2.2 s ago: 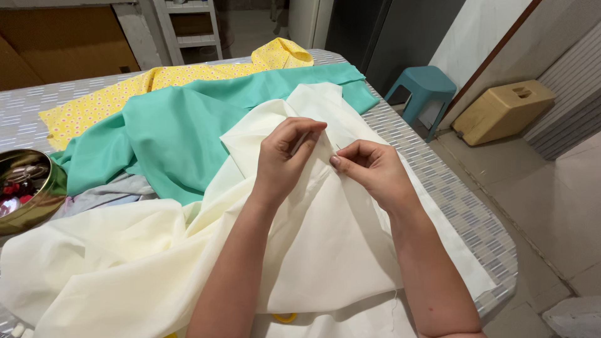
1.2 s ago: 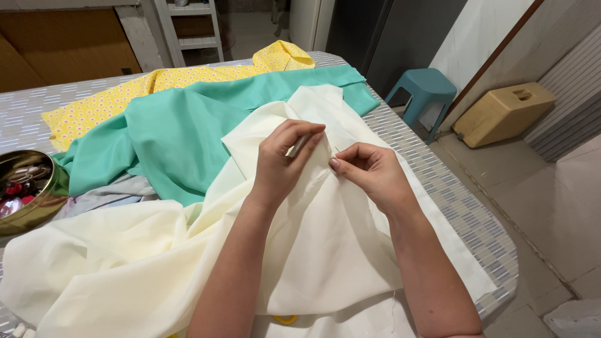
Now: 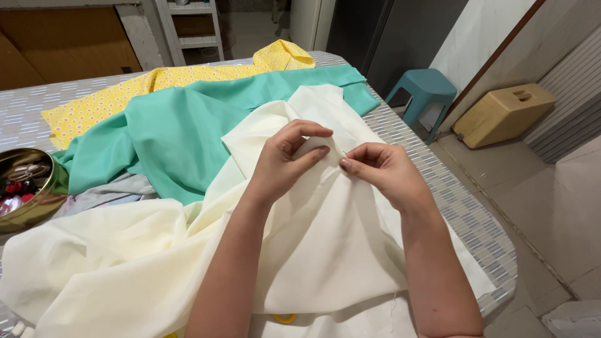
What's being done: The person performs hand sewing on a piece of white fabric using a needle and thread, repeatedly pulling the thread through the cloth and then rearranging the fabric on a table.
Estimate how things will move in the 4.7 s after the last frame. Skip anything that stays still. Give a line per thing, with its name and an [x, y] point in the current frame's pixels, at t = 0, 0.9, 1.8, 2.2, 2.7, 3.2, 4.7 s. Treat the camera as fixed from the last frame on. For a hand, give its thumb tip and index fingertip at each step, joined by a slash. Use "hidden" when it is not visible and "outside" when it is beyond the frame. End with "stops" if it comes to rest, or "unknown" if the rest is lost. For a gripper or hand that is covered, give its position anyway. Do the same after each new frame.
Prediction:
cream-white fabric: [277, 235] [278, 235] [284, 233] [290, 231] [300, 232] [305, 231] [307, 233]
sewing needle with white thread: [345, 153] [342, 154] [345, 145] [361, 141] [384, 135] [368, 148] [362, 146]
left hand: [324, 152]/[330, 134] [322, 146]/[326, 137] [331, 150]/[330, 126] [338, 148]/[335, 120] [349, 150]/[355, 133] [345, 155]/[359, 137] [349, 156]/[357, 141]
right hand: [344, 165]/[343, 162] [343, 164]/[342, 161] [346, 156]/[344, 153] [342, 158]/[339, 155] [386, 143]/[389, 126] [378, 162]/[374, 150] [367, 155]/[367, 149]

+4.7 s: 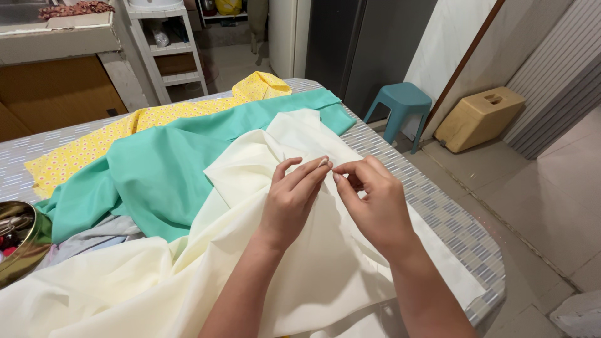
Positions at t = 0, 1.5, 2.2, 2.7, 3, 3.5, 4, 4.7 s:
cream-white fabric: [289, 261] [245, 271] [241, 275] [239, 275] [238, 274] [236, 279] [231, 285] [235, 280]
sewing needle with white thread: [332, 170] [297, 202] [289, 202] [306, 156] hidden hidden hidden [282, 194]
left hand: [322, 180]/[327, 166] [287, 220]/[301, 210] [280, 220]/[290, 211] [285, 230]/[297, 217] [282, 233]/[297, 217] [285, 234]/[298, 218] [275, 239]/[291, 224] [269, 236]/[282, 218]
right hand: [338, 178]/[337, 172] [297, 195]/[288, 197] [295, 188]/[284, 194] [315, 152]/[310, 151] [395, 125]/[394, 123] [326, 189]/[308, 201] [452, 140]/[445, 136] [294, 206]/[285, 200]

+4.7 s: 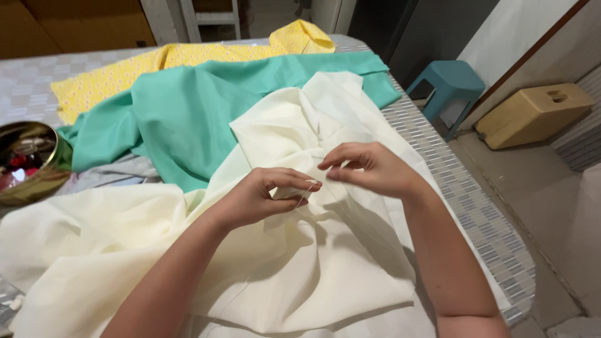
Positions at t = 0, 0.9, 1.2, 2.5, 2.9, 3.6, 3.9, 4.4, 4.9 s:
cream-white fabric: [258, 240] [259, 247] [260, 247] [255, 250] [254, 254] [261, 255] [264, 255] [270, 257] [270, 256]
sewing needle with white thread: [321, 161] [406, 125] hidden [322, 172] [319, 170] [320, 162] [335, 154] [334, 180] [335, 185]
left hand: [299, 203]/[317, 188] [313, 224]/[329, 212] [310, 226]/[329, 211] [311, 211]/[324, 193] [315, 211]/[325, 191] [318, 205]/[325, 181] [319, 213]/[327, 189] [323, 217]/[330, 195] [324, 220]/[332, 200]
right hand: [331, 177]/[322, 169] [408, 124]/[412, 125] [445, 135]/[447, 138] [331, 190]/[327, 182] [328, 187]/[329, 180] [332, 175]/[328, 171] [348, 161]/[342, 151] [343, 174]/[337, 171] [346, 182]/[339, 178]

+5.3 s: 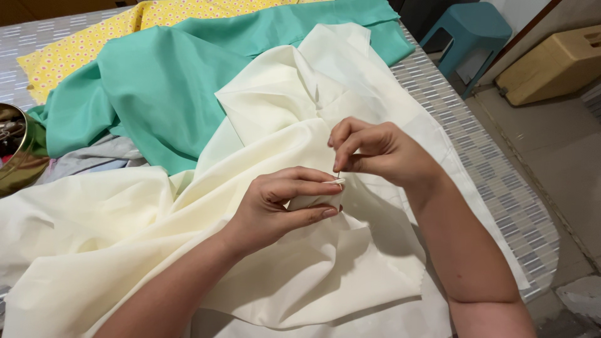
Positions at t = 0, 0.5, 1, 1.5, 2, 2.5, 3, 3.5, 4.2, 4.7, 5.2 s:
cream-white fabric: [268, 258] [265, 253] [266, 253] [266, 253] [266, 253] [264, 246] [253, 233] [254, 235] [258, 238] [252, 234] [244, 229]
sewing needle with white thread: [338, 175] [336, 166] [336, 168] [339, 171] [339, 177] [326, 163] [384, 153] [471, 94] [357, 126] hidden hidden
left hand: [328, 214]/[338, 191] [324, 202]/[331, 178] [327, 208]/[337, 186] [328, 209]/[336, 189] [329, 210]/[337, 190] [316, 183]/[324, 162] [287, 156]/[287, 133] [291, 157]/[290, 132] [296, 160]/[296, 136] [280, 149]/[277, 127] [266, 140]/[261, 119]
right hand: [344, 173]/[343, 169] [340, 172]/[336, 167] [342, 167]/[345, 165] [343, 169]/[346, 167] [344, 180]/[344, 178] [335, 167]/[328, 152] [427, 120]/[426, 113] [493, 91]/[508, 79] [366, 129]/[362, 129] unknown

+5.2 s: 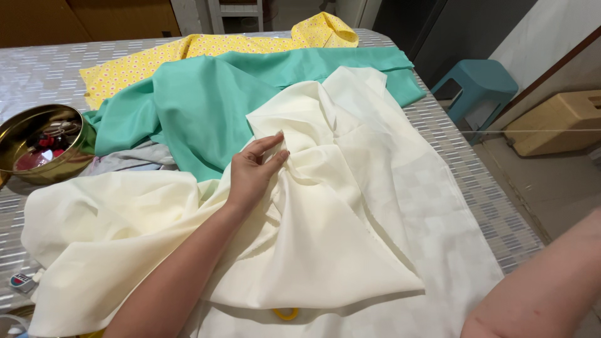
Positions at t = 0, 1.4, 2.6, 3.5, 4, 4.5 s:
cream-white fabric: [258, 230] [276, 231] [245, 217] [251, 216] stops
sewing needle with white thread: hidden [353, 159] [344, 149] [344, 154] [351, 140] [352, 142]
left hand: [287, 153]/[284, 134] [321, 143]/[315, 138] [325, 161]/[324, 158] [342, 180]/[344, 177] [358, 190]/[343, 185] [356, 191]/[347, 183]
right hand: [594, 127]/[571, 145] [357, 166]/[353, 169] [351, 161]/[349, 159] [352, 165]/[349, 165] [353, 154]/[353, 154] [352, 157]/[353, 157]

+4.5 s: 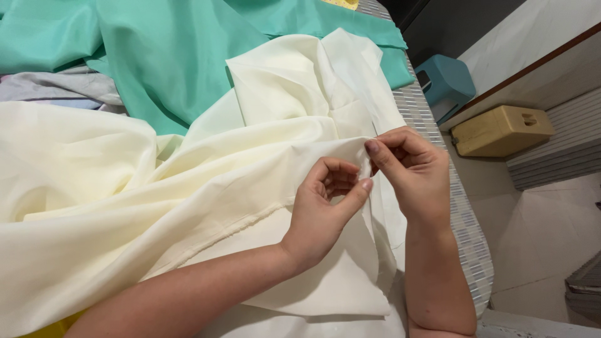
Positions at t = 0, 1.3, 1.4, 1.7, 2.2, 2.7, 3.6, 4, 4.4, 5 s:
cream-white fabric: [239, 192] [237, 191] [237, 189] [235, 193] [239, 205] [193, 224] [218, 222] [213, 245] [241, 237] [245, 231]
sewing needle with white thread: [374, 129] [368, 120] [365, 120] [362, 124] [364, 114] hidden hidden [398, 272] [454, 229] [403, 172]
white checked cloth: [396, 235] [396, 235] [396, 235] [396, 235] [396, 235] [396, 235] [295, 331] outside outside outside
left hand: [369, 186]/[357, 174] [357, 166]/[362, 176] [357, 166]/[362, 177] [357, 161]/[360, 161] [362, 334]/[397, 273] [293, 277]/[293, 272] [152, 321]/[178, 278] [66, 291]/[73, 280] [421, 252]/[414, 206] [353, 137]/[337, 134]
right hand: [370, 145]/[370, 146] [367, 134]/[363, 136] [365, 136]/[362, 137] [371, 141]/[363, 140] [362, 122]/[362, 122] [374, 116]/[373, 120] [415, 169]/[413, 174] [404, 278]/[395, 277] [447, 236]/[435, 236] [415, 173]/[408, 165]

